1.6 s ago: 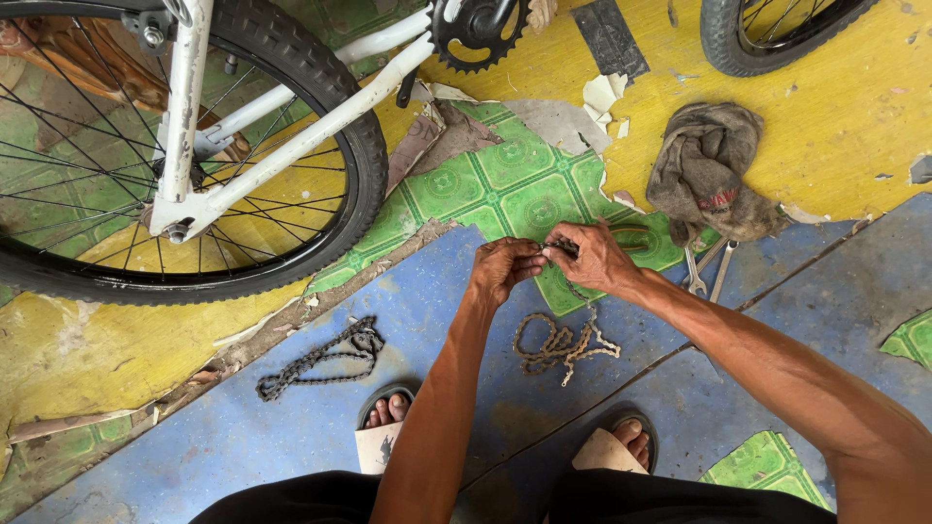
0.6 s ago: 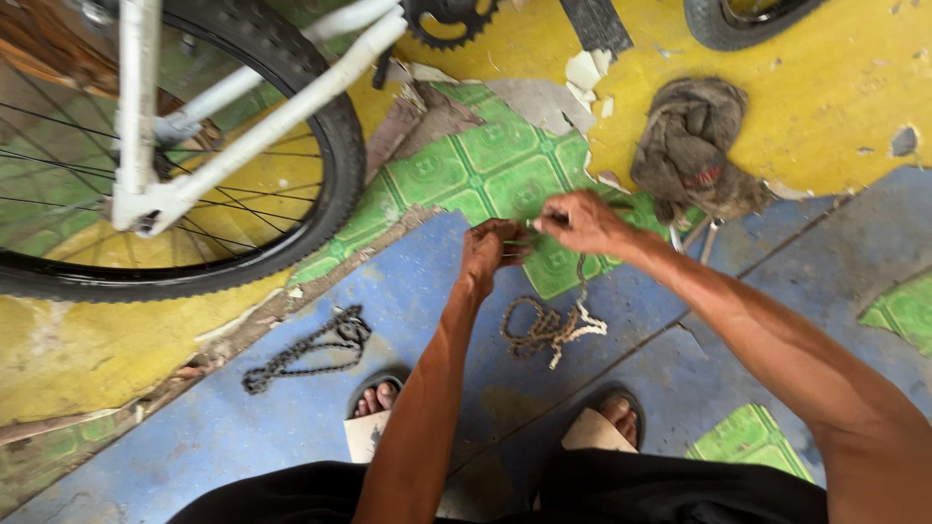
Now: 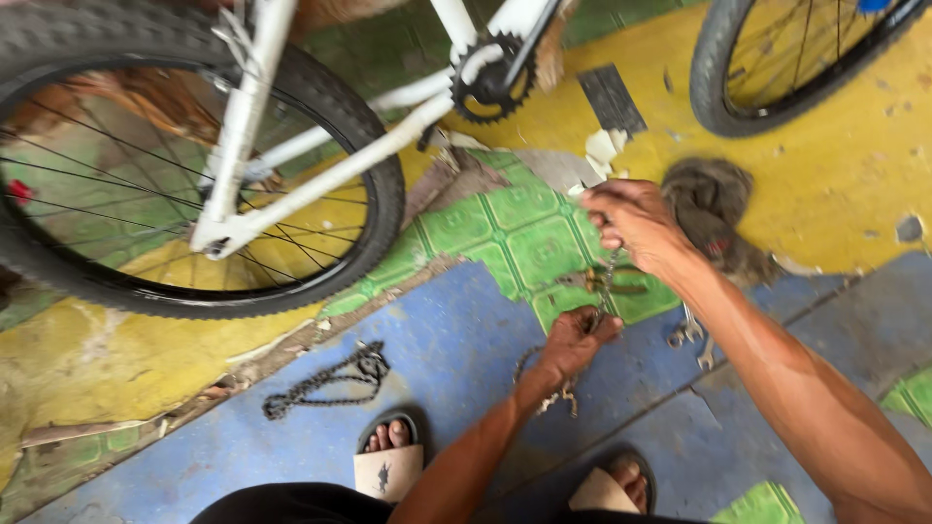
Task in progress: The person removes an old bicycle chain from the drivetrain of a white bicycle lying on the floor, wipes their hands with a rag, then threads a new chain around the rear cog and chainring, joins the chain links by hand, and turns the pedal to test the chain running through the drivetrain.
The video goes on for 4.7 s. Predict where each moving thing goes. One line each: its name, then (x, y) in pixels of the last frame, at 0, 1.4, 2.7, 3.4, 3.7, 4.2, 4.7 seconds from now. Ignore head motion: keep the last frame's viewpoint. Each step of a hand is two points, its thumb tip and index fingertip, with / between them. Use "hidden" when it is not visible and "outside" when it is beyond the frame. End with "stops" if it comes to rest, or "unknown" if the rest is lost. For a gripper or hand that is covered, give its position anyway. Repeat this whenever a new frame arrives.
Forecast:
long silver-brown bicycle chain: (600, 313) (609, 179) (514, 202) (422, 226) (358, 229) (364, 280) (383, 297)
left hand: (627, 326)/(612, 323) (447, 289)/(451, 287) (402, 347)/(409, 348) (439, 297)/(438, 284) (338, 157)/(360, 126) (392, 110)/(402, 98) (398, 76)/(404, 75)

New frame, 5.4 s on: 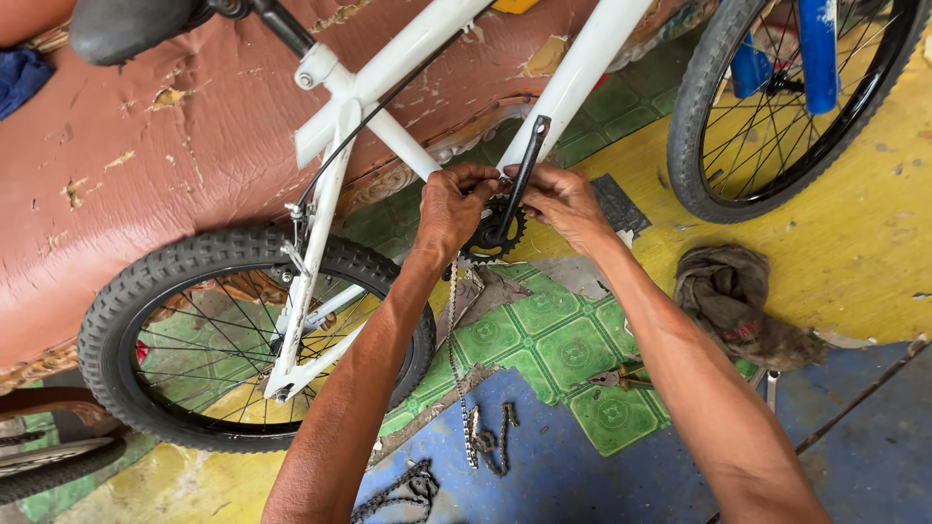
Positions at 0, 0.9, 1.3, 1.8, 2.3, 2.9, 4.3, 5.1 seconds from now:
long silver-brown bicycle chain: (457, 378) (440, 311) (374, 350) (263, 414) (159, 365) (14, 513) (178, 496) outside
left hand: (491, 184)/(493, 176) (426, 330)/(424, 341) (339, 381)/(347, 382) (226, 312)/(242, 318) (63, 302)/(89, 309) outside (47, 325)/(90, 347) outside
right hand: (520, 193)/(508, 173) (561, 159)/(558, 153) (543, 185)/(539, 177) (544, 200)/(542, 193) (388, 368)/(373, 347) (375, 446)/(375, 427) outside (346, 327)/(335, 316)

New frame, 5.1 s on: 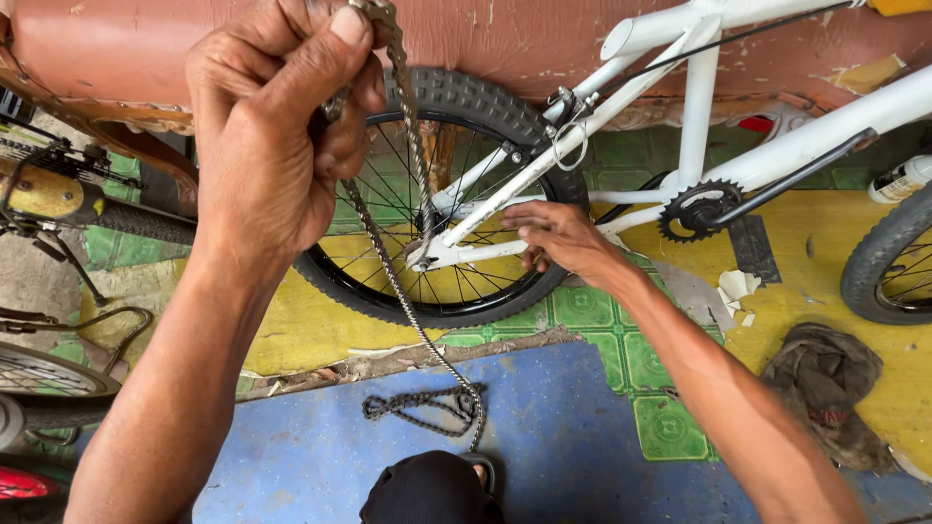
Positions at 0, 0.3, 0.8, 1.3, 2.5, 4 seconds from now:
long silver-brown bicycle chain: (376, 240) (399, 212) (418, 210) (417, 210) (482, 227) (417, 239)
left hand: (345, 16)/(355, 64) outside/(383, 6) outside outside/(403, 9) (412, 236)/(412, 228) (400, 239)/(402, 234)
right hand: (524, 232)/(509, 217) (510, 223)/(494, 214) (489, 233)/(471, 207) (482, 225)/(477, 218) (723, 183)/(717, 176) (737, 187)/(726, 179)

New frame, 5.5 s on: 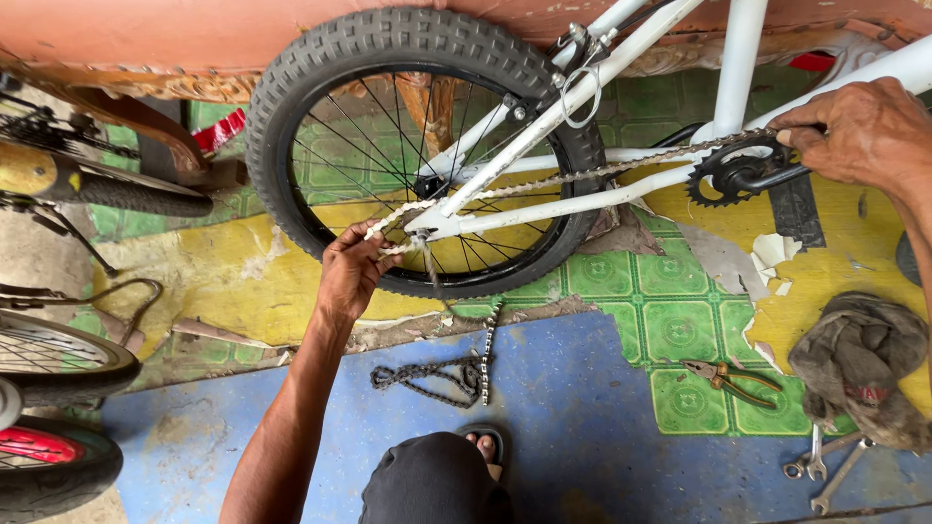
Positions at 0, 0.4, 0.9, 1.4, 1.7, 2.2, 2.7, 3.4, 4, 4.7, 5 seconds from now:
long silver-brown bicycle chain: (400, 213) (386, 223) (404, 220) (408, 218) (464, 242) (481, 240) (505, 242) (522, 235) stops
left hand: (376, 236)/(377, 224) (374, 233)/(375, 225) (412, 245)/(419, 249) (445, 259)/(445, 250) (509, 267)/(510, 250) (607, 247)/(594, 237) (684, 210)/(674, 208) (707, 204)/(710, 207) (693, 203)/(697, 203) stops
right hand: (792, 140)/(789, 128) (797, 139)/(792, 131) (796, 137)/(790, 131) (788, 137)/(781, 128) (794, 137)/(767, 133) (784, 136)/(756, 124) (781, 137)/(750, 125) (767, 131)/(750, 119) (775, 140)/(752, 123) stops

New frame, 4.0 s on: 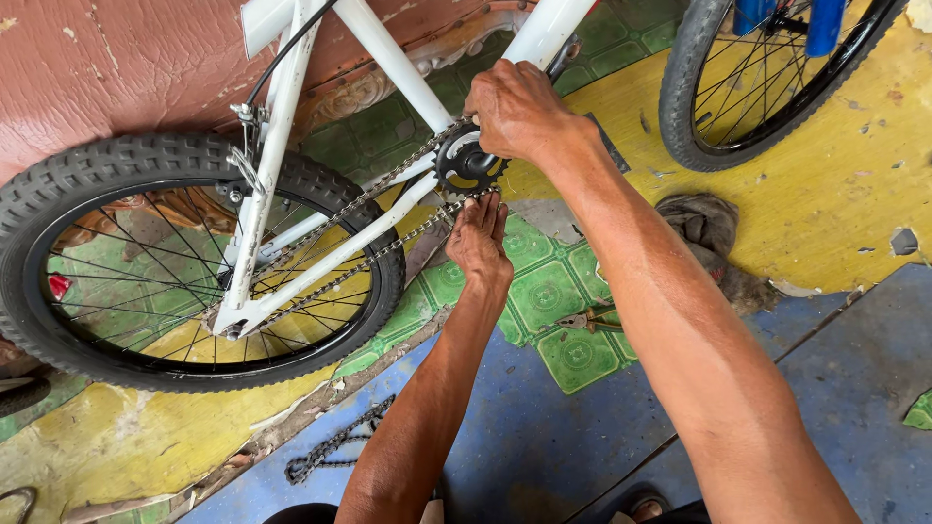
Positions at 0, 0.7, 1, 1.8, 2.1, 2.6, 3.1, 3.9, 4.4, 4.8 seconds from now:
long silver-brown bicycle chain: (323, 288) (323, 289) (323, 289) (323, 286) (323, 318) (386, 317) (374, 310) (376, 299) (412, 271) (395, 274)
left hand: (467, 194)/(475, 190) (469, 197)/(477, 192) (469, 196)/(477, 193) (436, 154)/(458, 168) (426, 133)/(462, 152) (457, 124)/(452, 111) (454, 120)/(462, 113) (460, 115)/(469, 112) (458, 114)/(475, 111) unknown
right hand: (493, 118)/(472, 111) (494, 120)/(472, 109) (494, 120)/(474, 111) (492, 116)/(475, 114) (486, 114)/(474, 114) (490, 118)/(481, 112) (476, 253)/(476, 247) (438, 264)/(429, 260) (552, 242)/(551, 235) (550, 218)/(549, 209)

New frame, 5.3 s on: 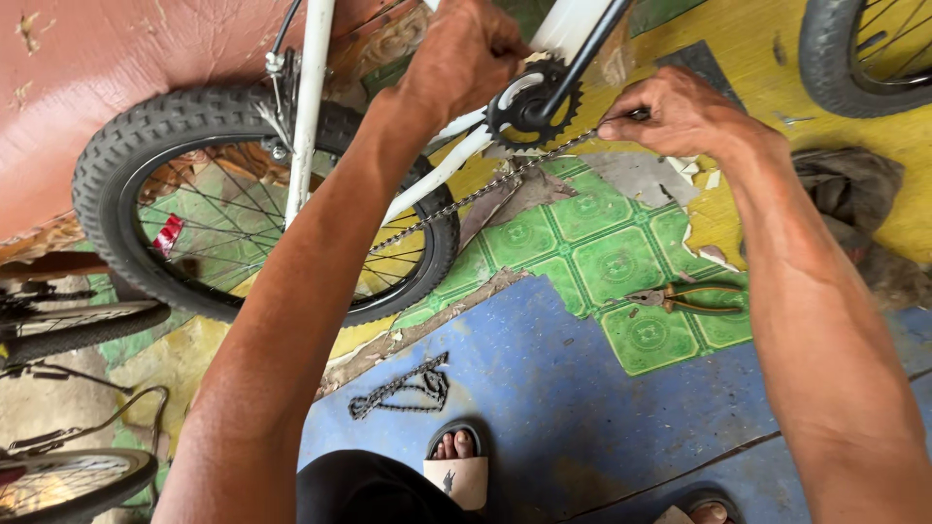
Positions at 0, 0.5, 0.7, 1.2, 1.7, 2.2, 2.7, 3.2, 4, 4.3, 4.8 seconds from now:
long silver-brown bicycle chain: (444, 213) (447, 206) (448, 206) (365, 253) (386, 245) (390, 246) (389, 249) (385, 251) (402, 239) (382, 247) (387, 248)
left hand: (516, 58)/(527, 48) (512, 60)/(522, 50) (512, 60)/(522, 50) (528, 137)/(518, 49) (576, 151)/(529, 46) (560, 138)/(527, 48) (564, 137)/(528, 45) (562, 136)/(527, 45) (559, 124)/(534, 44) (567, 129)/(531, 45) (565, 135)/(529, 46)
right hand: (607, 137)/(605, 125) (600, 125)/(600, 115) (596, 122)/(598, 110) (596, 115)/(599, 105) (590, 116)/(593, 106) (593, 121)/(593, 103) (600, 82)/(596, 54) (604, 69)/(613, 41) (627, 65)/(633, 40) (604, 65)/(609, 34) (585, 67)/(592, 35)

